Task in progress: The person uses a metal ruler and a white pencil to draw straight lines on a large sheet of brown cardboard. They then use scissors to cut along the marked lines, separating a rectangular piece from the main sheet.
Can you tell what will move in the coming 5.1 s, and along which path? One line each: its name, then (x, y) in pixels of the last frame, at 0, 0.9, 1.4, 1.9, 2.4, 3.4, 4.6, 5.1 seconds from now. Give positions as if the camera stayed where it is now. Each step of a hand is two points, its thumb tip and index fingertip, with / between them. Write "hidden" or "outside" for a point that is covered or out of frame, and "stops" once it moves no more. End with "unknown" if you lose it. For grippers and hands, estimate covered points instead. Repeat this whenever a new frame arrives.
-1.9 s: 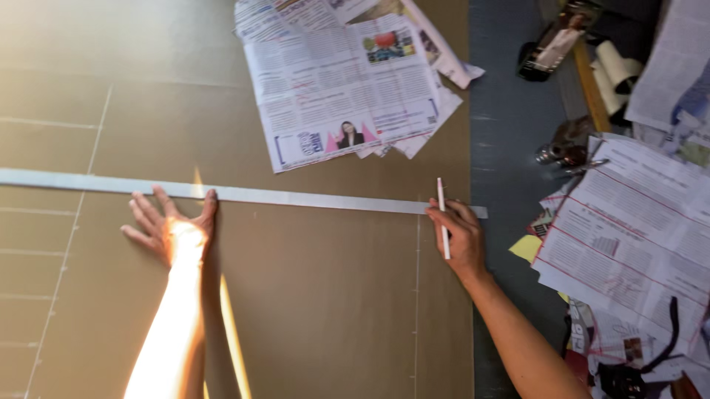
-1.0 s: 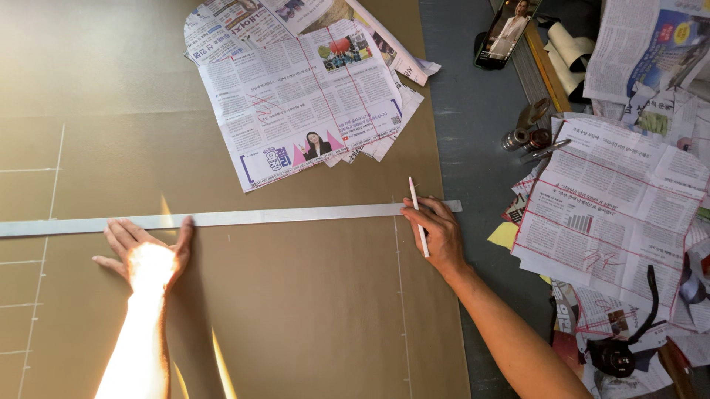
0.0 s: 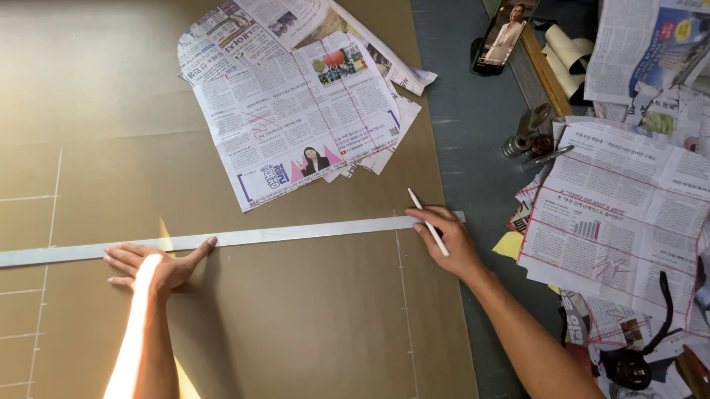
long metal ruler: (217, 239) (221, 243) (212, 242) (215, 246) (224, 242) (221, 238) (226, 280) (224, 279)
white pencil: (428, 222) (351, 211) (337, 215) (229, 219) (62, 229) (429, 207) (430, 255) (430, 253)
left hand: (213, 244)/(119, 248) (216, 247)/(119, 252) (217, 244)/(113, 248) (226, 248)/(126, 251) (233, 248)/(146, 249) (221, 240)/(124, 243) (178, 293)/(128, 289) (176, 291)/(140, 282)
right hand: (417, 226)/(411, 209) (349, 209)/(343, 211) (336, 214)/(331, 212) (222, 221)/(225, 225) (47, 231)/(56, 233) (420, 211)/(414, 203) (416, 267)/(418, 256) (415, 265)/(416, 255)

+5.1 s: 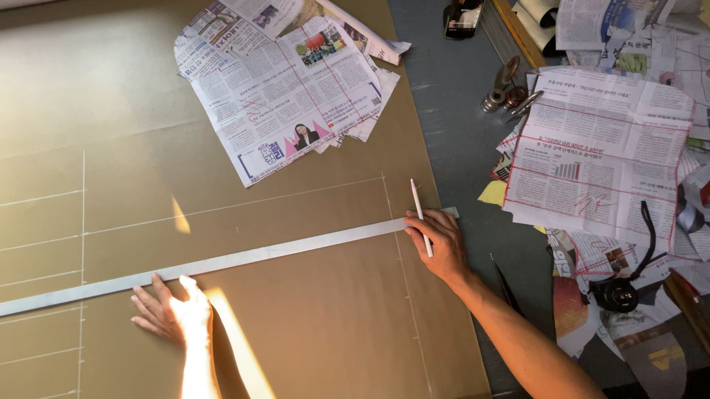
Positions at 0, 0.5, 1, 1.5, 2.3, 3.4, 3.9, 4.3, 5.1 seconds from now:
long metal ruler: (227, 262) (227, 263) (227, 263) (229, 263) (232, 262) (221, 268) (214, 270) stops
white pencil: (422, 217) (420, 221) (420, 220) (421, 222) (424, 222) (421, 232) (418, 229) stops
left hand: (188, 278)/(155, 273) (188, 280)/(153, 276) (187, 281)/(154, 278) (187, 279)/(152, 277) (197, 275)/(153, 278) (189, 274)/(141, 277) (200, 273)/(144, 281) (207, 272)/(147, 281) (202, 272)/(135, 282)
right hand: (409, 230)/(408, 220) (410, 231)/(409, 222) (410, 231)/(409, 222) (410, 231)/(409, 223) (410, 232)/(411, 226) (407, 246)/(411, 241) (403, 241)/(404, 233) (404, 241)/(404, 235) (399, 243)/(400, 237)

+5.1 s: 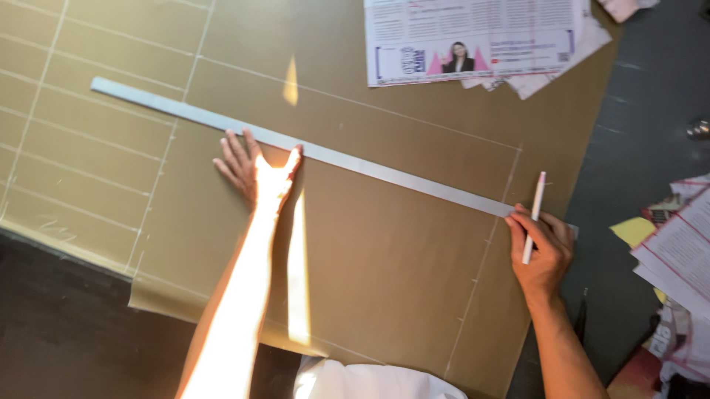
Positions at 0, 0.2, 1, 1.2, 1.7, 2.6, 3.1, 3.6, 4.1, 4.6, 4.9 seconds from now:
long metal ruler: (316, 153) (318, 152) (325, 164) (330, 165) (323, 165) (340, 177) (325, 168) (329, 158) (338, 156) stops
white pencil: (535, 217) (536, 218) (568, 215) (498, 192) (430, 175) (233, 121) (294, 135) (557, 212) (590, 214) (581, 222) (580, 223)
left hand: (301, 148)/(244, 127) (304, 145)/(243, 124) (325, 166)/(262, 146) (329, 165)/(264, 147) (324, 165)/(253, 143) (327, 174)/(280, 148) (330, 171)/(266, 146) (331, 159)/(259, 136) (327, 155)/(256, 132) stops
right hand: (509, 220)/(515, 214) (511, 220)/(516, 215) (560, 214)/(555, 195) (494, 191)/(485, 185) (425, 174)/(419, 175) (223, 118)/(220, 120) (290, 142)/(293, 145) (549, 208)/(549, 204) (556, 218)/(570, 200) (544, 226)/(560, 212) (545, 228)/(557, 215)

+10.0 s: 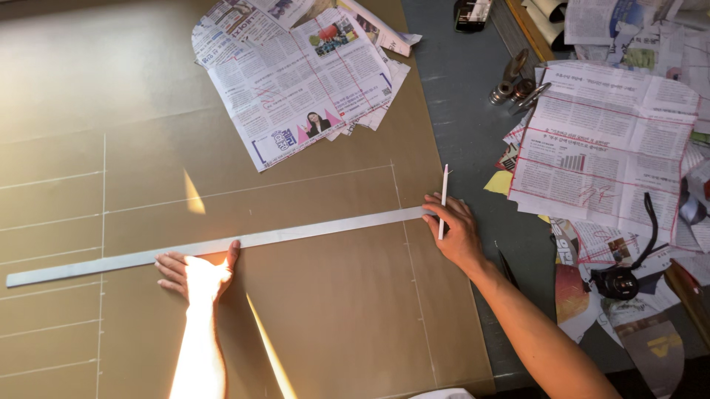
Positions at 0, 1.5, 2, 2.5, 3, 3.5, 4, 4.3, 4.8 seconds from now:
long metal ruler: (240, 242) (247, 269) (241, 267) (231, 275) (235, 275) (240, 273) (241, 271) (243, 275) (249, 277)
white pencil: (444, 202) (437, 236) (430, 240) (428, 238) (429, 238) (431, 243) (432, 238) (437, 241) (444, 241)
left hand: (237, 245)/(163, 254) (222, 283)/(145, 285) (212, 278)/(134, 281) (214, 284)/(137, 287) (220, 287)/(139, 291) (220, 281)/(137, 285) (224, 282)/(143, 286) (228, 289)/(143, 293) (236, 289)/(154, 292)
right hand: (425, 217)/(427, 208) (421, 252)/(421, 244) (413, 255)/(412, 247) (410, 253)/(412, 245) (412, 253)/(412, 246) (412, 256)/(413, 250) (415, 251)/(417, 246) (416, 253)/(418, 247) (423, 256)/(426, 249)

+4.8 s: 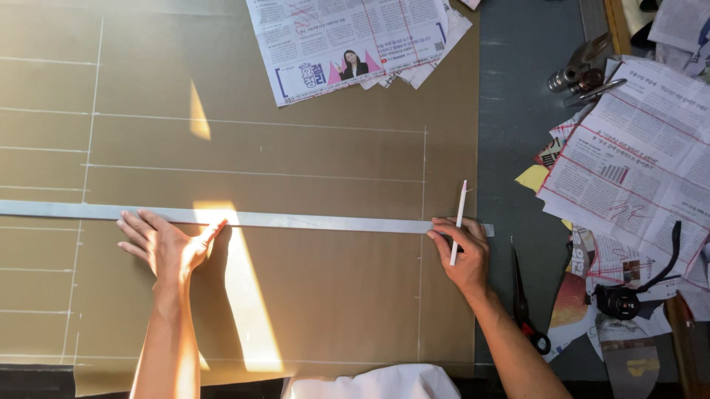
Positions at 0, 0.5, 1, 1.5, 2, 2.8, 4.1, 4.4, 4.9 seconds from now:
white pencil: (458, 223) (459, 223) (458, 222) (459, 223) (459, 222) (459, 220) (461, 221) (460, 223) (435, 212)
left hand: (225, 225)/(136, 213) (236, 220)/(191, 225) (263, 227)/(178, 211) (266, 227)/(179, 208) (267, 226)/(178, 208) (268, 224)/(180, 207) (269, 229)/(182, 210) (268, 229)/(180, 209) (268, 233)/(188, 211)
right hand: (431, 233)/(437, 228) (431, 233)/(437, 228) (431, 233)/(436, 226) (431, 232)/(438, 227) (431, 233)/(437, 227) (433, 231)/(438, 224) (433, 233)/(439, 228) (433, 233)/(439, 228) (433, 219)/(423, 198)

